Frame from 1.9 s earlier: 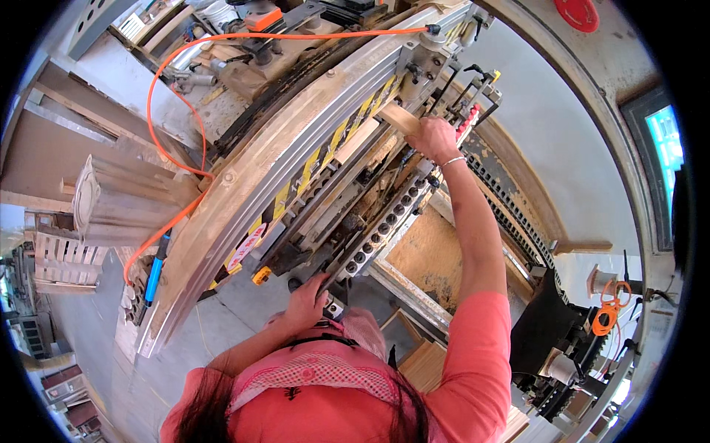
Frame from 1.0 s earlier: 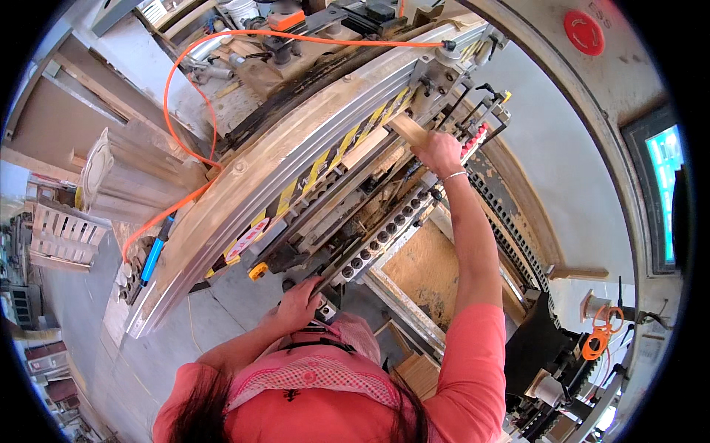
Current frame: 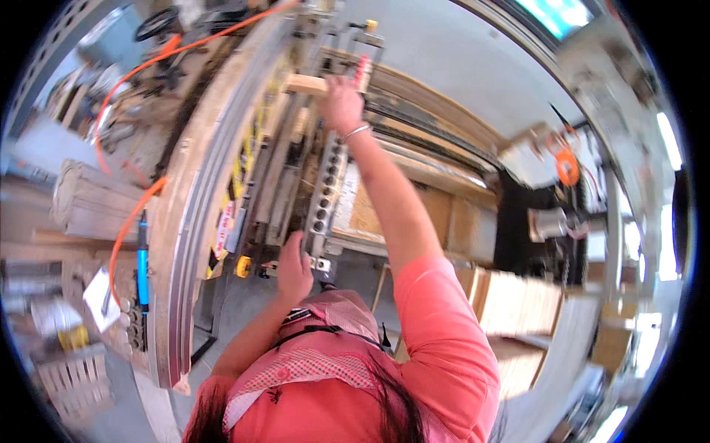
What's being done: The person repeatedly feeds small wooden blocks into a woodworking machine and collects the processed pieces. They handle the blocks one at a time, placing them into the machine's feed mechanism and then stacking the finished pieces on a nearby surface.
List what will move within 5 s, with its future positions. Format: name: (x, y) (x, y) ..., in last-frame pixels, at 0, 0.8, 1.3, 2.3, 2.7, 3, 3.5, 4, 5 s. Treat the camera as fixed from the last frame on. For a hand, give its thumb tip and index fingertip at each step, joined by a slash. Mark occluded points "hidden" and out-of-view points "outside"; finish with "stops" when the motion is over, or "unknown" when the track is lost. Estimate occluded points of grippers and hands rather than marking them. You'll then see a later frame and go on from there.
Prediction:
small wooden block: (309, 85) (319, 85) (319, 85) (319, 85) (308, 91) (308, 90) (310, 201) (300, 247) (303, 249)
small wooden block: hidden (427, 373) (436, 375) (395, 190) (315, 85) (313, 84) (323, 189) (312, 87) (310, 88)
left hand: (306, 255)/(300, 234) (303, 243)/(299, 220) (304, 241)/(299, 218) (306, 254)/(300, 230) (308, 263)/(302, 239) (316, 259)/(302, 234) (330, 206)/(323, 189) (312, 253)/(298, 237) (315, 256)/(302, 241)
right hand: (324, 100)/(332, 85) (405, 375)/(418, 374) (415, 379)/(428, 382) (404, 210)/(413, 192) (331, 99)/(334, 86) (330, 98)/(335, 88) (349, 201)/(343, 180) (332, 105)/(337, 91) (322, 102)/(334, 90)

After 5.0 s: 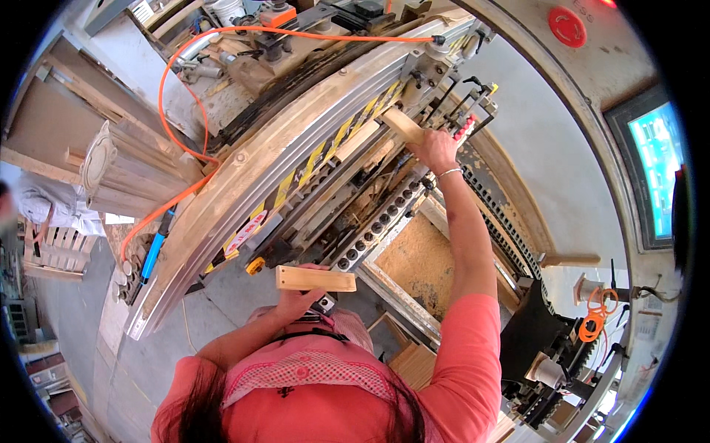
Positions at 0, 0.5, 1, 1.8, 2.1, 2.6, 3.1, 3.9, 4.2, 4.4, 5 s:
small wooden block: (316, 279) (316, 279) (311, 279) (198, 275) (198, 246) (207, 231) (207, 228) hidden hidden hidden hidden
small wooden block: (405, 126) (401, 123) (404, 124) (422, 130) hidden hidden hidden (411, 129) (406, 127) (403, 127) (397, 131)
left hand: (323, 289)/(320, 270) (323, 290)/(319, 270) (320, 288)/(318, 268) (208, 280)/(207, 271) (196, 248)/(194, 241) (203, 233)/(205, 230) (212, 229)/(216, 228) (314, 283)/(314, 266) (323, 283)/(323, 264) stops
right hand: (409, 147)/(426, 140) (401, 139)/(419, 135) (403, 138)/(423, 135) (421, 139)/(433, 127) (427, 222)/(438, 210) (441, 320)/(453, 316) (442, 319)/(451, 319) (420, 149)/(431, 132) (414, 148)/(424, 137) (414, 147)/(423, 140) (410, 150)/(420, 145)

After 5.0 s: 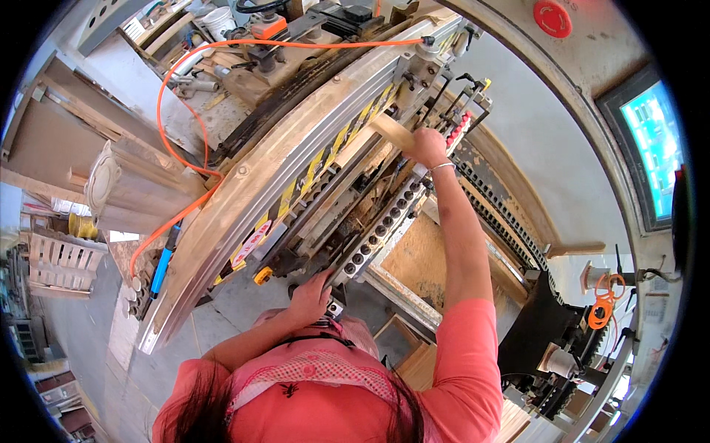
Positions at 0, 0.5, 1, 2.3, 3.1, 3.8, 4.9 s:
small wooden block: (394, 133) (392, 132) (392, 131) (386, 129) (406, 140) stops
small wooden block: hidden hidden hidden hidden hidden (384, 434) (424, 394)
left hand: (329, 290)/(329, 271) (328, 290)/(328, 271) (329, 289)/(329, 272) (323, 285)/(324, 270) (335, 266)/(338, 248) (338, 253)/(336, 231) (326, 273)/(332, 254)
right hand: (407, 151)/(417, 145) (402, 150)/(416, 144) (403, 150)/(415, 144) (396, 149)/(405, 140) (372, 398)/(377, 400) (368, 438)/(374, 441) (416, 415)/(426, 410)

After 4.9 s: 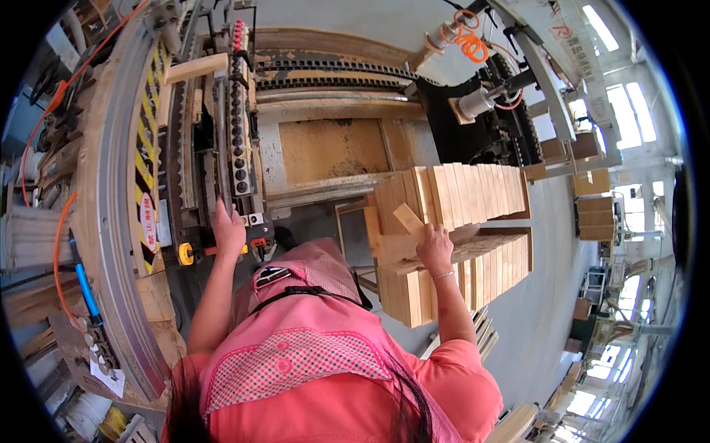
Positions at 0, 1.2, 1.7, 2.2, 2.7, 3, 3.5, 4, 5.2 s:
small wooden block: (412, 223) (327, 280) (307, 283) (295, 283) (292, 278) (287, 278) (340, 306) (441, 289) (394, 260)
small wooden block: hidden (289, 268) (289, 268) (289, 268) (289, 270) (286, 272) (342, 301) (441, 296) hidden
left hand: (233, 209)/(223, 192) (222, 208)/(211, 190) (270, 329)/(269, 318) (259, 339)/(253, 327) (256, 328)/(251, 317) (258, 334)/(254, 322) (259, 334)/(254, 322) (263, 314)/(259, 301) (240, 290)/(239, 279)
right hand: (427, 244)/(429, 231) (327, 296)/(335, 293) (296, 284)/(299, 287) (285, 277)/(286, 284) (284, 274)/(288, 281) (279, 284)/(286, 285) (345, 320)/(352, 309) (437, 305)/(451, 296) (385, 279)/(404, 263)

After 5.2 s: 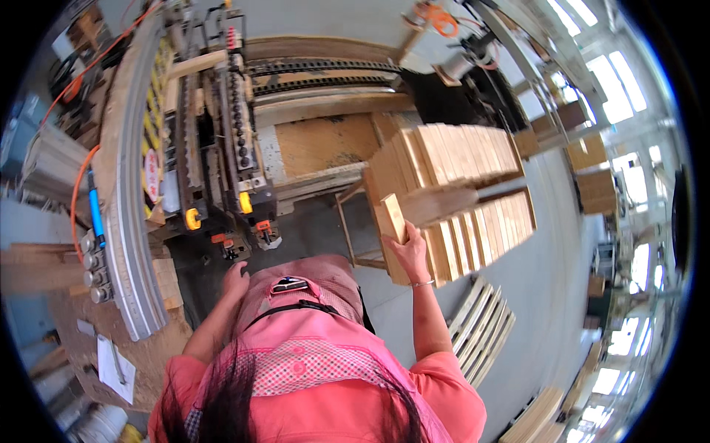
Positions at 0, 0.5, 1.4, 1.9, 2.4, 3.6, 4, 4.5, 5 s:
small wooden block: (197, 64) (197, 64) (200, 68) (241, 161) (230, 186) (245, 194) (243, 192) (242, 190) (236, 190)
small wooden block: (394, 219) (276, 92) (200, 62) (242, 143) (210, 68) (193, 66) stops
left hand: (247, 273)/(245, 263) (236, 222)/(236, 217) (234, 180)/(230, 174) (244, 151)/(242, 146) (232, 179)/(228, 180) (246, 198)/(237, 198) (245, 196)/(235, 196) (245, 192)/(236, 195) (226, 204)/(228, 198)
right hand: (387, 239)/(404, 222) (290, 112)/(290, 91) (219, 67)/(217, 58) (257, 162)/(248, 156) (227, 80)/(230, 67) (207, 74)/(214, 62) (201, 75)/(209, 63) stops

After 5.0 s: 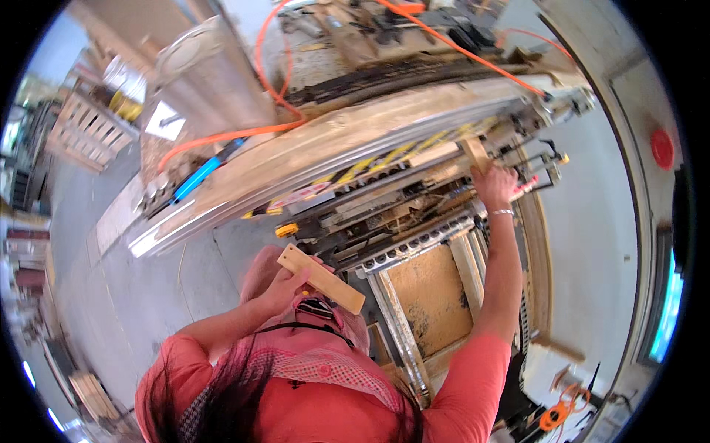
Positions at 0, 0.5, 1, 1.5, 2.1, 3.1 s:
small wooden block: (322, 279) (269, 266) (229, 188) (244, 176) (246, 176) (232, 175)
small wooden block: (477, 154) (480, 157) hidden hidden hidden (493, 182)
left hand: (307, 269)/(320, 262) (251, 262)/(256, 256) (220, 181)/(223, 177) (235, 169)/(237, 164) (235, 158)/(239, 153) (221, 153)/(233, 150)
right hand: (474, 169)/(490, 169) (477, 166)/(494, 169) (469, 231)/(483, 218) (429, 329)/(440, 324) (412, 352)/(426, 346) (459, 298)/(465, 301)

